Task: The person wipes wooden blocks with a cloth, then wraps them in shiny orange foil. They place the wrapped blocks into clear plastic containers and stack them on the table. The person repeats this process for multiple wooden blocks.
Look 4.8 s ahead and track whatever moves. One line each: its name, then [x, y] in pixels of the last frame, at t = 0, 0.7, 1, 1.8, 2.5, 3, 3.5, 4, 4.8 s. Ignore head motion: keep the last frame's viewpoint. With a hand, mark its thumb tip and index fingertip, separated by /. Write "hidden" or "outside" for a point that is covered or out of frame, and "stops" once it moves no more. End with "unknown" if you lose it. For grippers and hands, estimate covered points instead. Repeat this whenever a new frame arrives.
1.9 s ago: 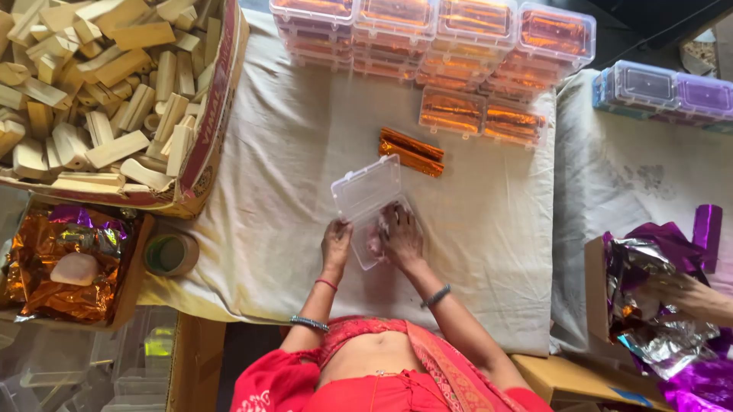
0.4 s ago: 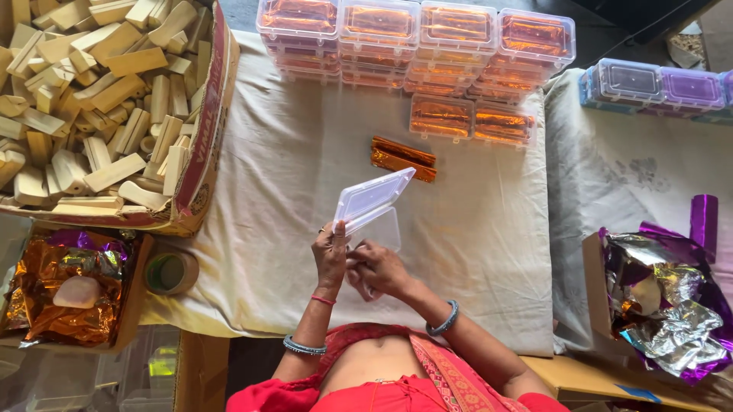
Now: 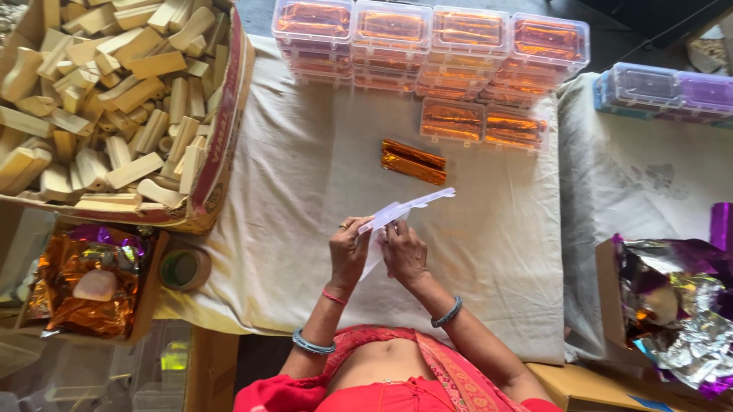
clear plastic hinged container: [384, 227] [349, 208] [367, 220] [397, 234] [357, 220] [362, 224] [366, 206] stops
pink wiping cloth: [386, 243] [412, 247] [422, 242] [390, 265] [478, 260] [499, 258] stops
orange foil-wrapped block: [412, 169] [412, 169] [412, 169] [412, 169] [412, 169] [412, 169] [412, 169] [397, 159] [403, 164]
left hand: [369, 224]/[372, 216] [305, 215]/[325, 209] [324, 220]/[345, 221] [354, 221]/[348, 202] [317, 213]/[331, 223] [329, 208]/[337, 219] [347, 234]/[331, 217] [340, 234]/[329, 215] [341, 235]/[329, 214]
right hand: [380, 241]/[386, 229] [393, 245]/[384, 239] [431, 223]/[431, 206] [380, 240]/[365, 229] [479, 238]/[488, 227] [397, 239]/[400, 231] [396, 230]/[401, 227] [421, 177]/[422, 162] [424, 183]/[427, 171]

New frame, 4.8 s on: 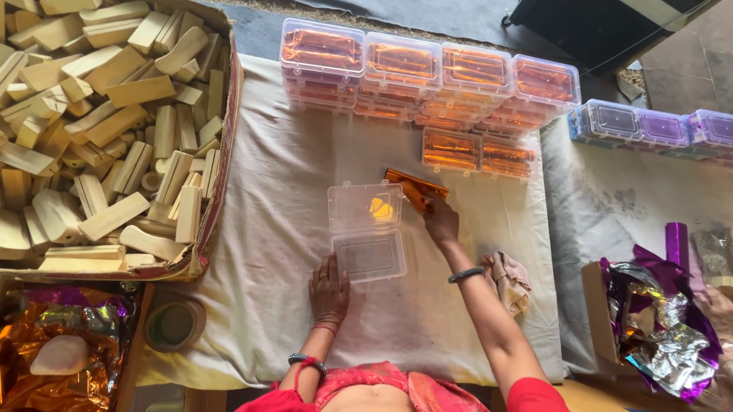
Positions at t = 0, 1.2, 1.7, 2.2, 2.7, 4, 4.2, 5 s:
orange foil-wrapped block: [416, 198] [357, 246] [364, 244] stops
orange foil-wrapped block: [418, 182] [418, 182] [418, 182] [418, 182] [418, 182] [414, 262] [374, 265] [363, 263]
right hand: [423, 210]/[425, 198] [374, 247]/[364, 235] [396, 249]/[397, 235] [393, 242]/[392, 233] [406, 228]/[407, 214] [425, 269]/[419, 263] [387, 275]/[382, 263] [382, 265]/[375, 248]

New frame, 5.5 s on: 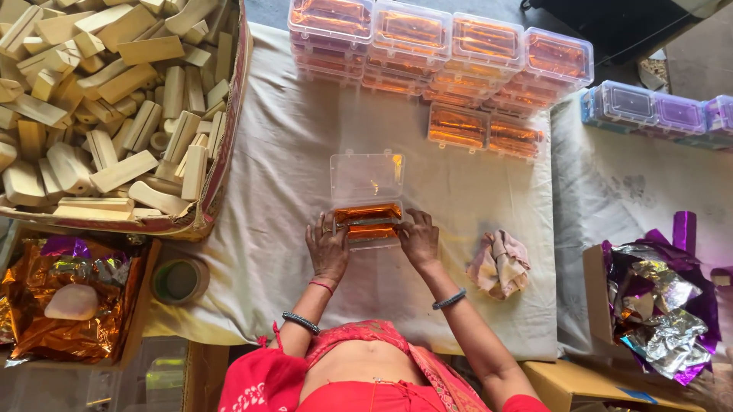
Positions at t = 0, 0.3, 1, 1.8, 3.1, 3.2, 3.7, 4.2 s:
clear plastic hinged container: [368, 209] [367, 210] [375, 214] [375, 222] [374, 223] [374, 222] [374, 230] [375, 231]
left hand: [347, 235]/[347, 226] [346, 238]/[345, 225] [352, 248]/[337, 215] [344, 230]/[338, 221] [344, 231]/[335, 236] [344, 228]/[336, 233] [345, 234]/[346, 235] [346, 234]/[348, 236]
right hand: [398, 231]/[397, 226] [397, 234]/[396, 228] [414, 172]/[421, 162] [401, 238]/[405, 226] [402, 230]/[404, 234] [403, 228]/[408, 231] [405, 235]/[407, 233] [410, 250]/[418, 239]

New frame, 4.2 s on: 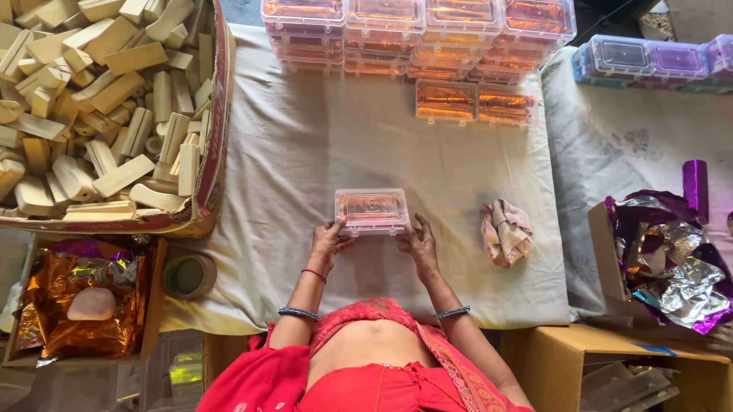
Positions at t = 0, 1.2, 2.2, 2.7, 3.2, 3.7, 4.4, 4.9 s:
clear plastic hinged container: [371, 212] [373, 212] [380, 215] [372, 139] [385, 104] [390, 101] [394, 87] [392, 87]
orange foil-wrapped block: [371, 204] [372, 204] [380, 207] [372, 131] [385, 99] [390, 96] [394, 81] [393, 81]
orange foil-wrapped block: [371, 217] [372, 219] [379, 222] [372, 147] [383, 116] [388, 111] [393, 97] [390, 97]
left hand: [344, 217]/[347, 221] [346, 225]/[348, 227] [352, 224]/[354, 227] [345, 152]/[346, 150] [357, 120]/[359, 118] [361, 118]/[357, 114] [367, 114]/[359, 92] [402, 131]/[407, 110]
right hand: [407, 225]/[415, 215] [354, 237]/[359, 214] [413, 225]/[407, 234] [472, 207]/[488, 202] [474, 215]/[490, 203] stops

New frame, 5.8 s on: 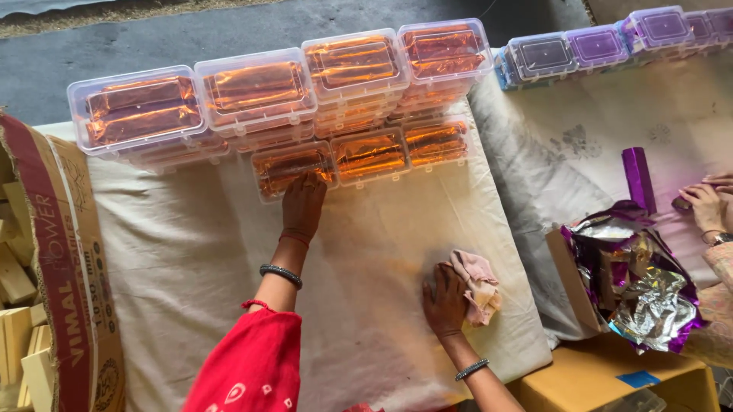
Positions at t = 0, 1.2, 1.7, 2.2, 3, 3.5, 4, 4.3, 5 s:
pink wiping cloth: [476, 286] [476, 286] [476, 286] [476, 286] [461, 279] [418, 256] [332, 382] [418, 289] [446, 273]
right hand: [427, 283]/[438, 266] [431, 297]/[438, 280] [428, 300]/[434, 283] [436, 299]/[442, 282] [455, 310]/[464, 285] [438, 273]/[435, 259] [360, 394]/[340, 392] [424, 319]/[426, 299] [441, 306]/[454, 293]

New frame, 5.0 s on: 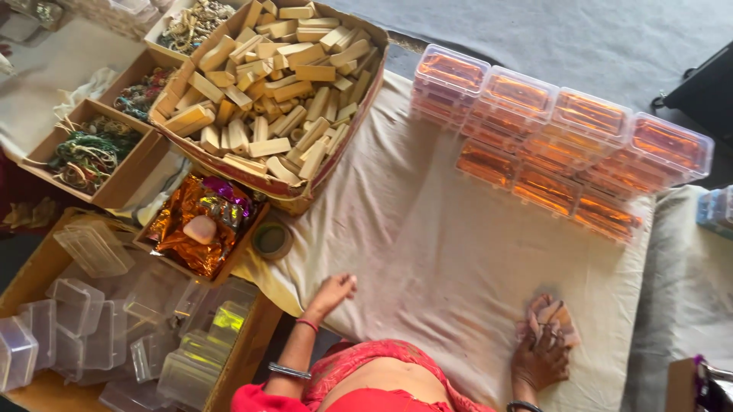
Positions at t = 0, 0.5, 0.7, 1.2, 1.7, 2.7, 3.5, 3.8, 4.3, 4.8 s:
pink wiping cloth: [549, 320] [552, 321] [552, 322] [552, 324] [558, 330] [560, 327] [554, 312] [537, 307] [446, 263] [449, 262]
bare wooden block: [211, 138] [211, 138] [211, 138] [217, 130] [224, 136] [457, 263] stops
left hand: [355, 279]/[355, 285] [257, 176]/[266, 175] [219, 151]/[229, 152] [225, 135]/[207, 135] [227, 145]/[212, 147] [444, 259]/[442, 250] [441, 279]/[438, 261] [442, 278]/[437, 260] [434, 270]/[436, 258] [436, 274]/[437, 264]
right hand: [531, 328]/[550, 326] [536, 332]/[551, 328] [533, 329]/[550, 328] [535, 330]/[552, 328] [543, 336]/[559, 330] [544, 334]/[563, 325] [554, 317]/[557, 307] [547, 305]/[555, 293] [438, 279]/[437, 266] [444, 276]/[445, 263]

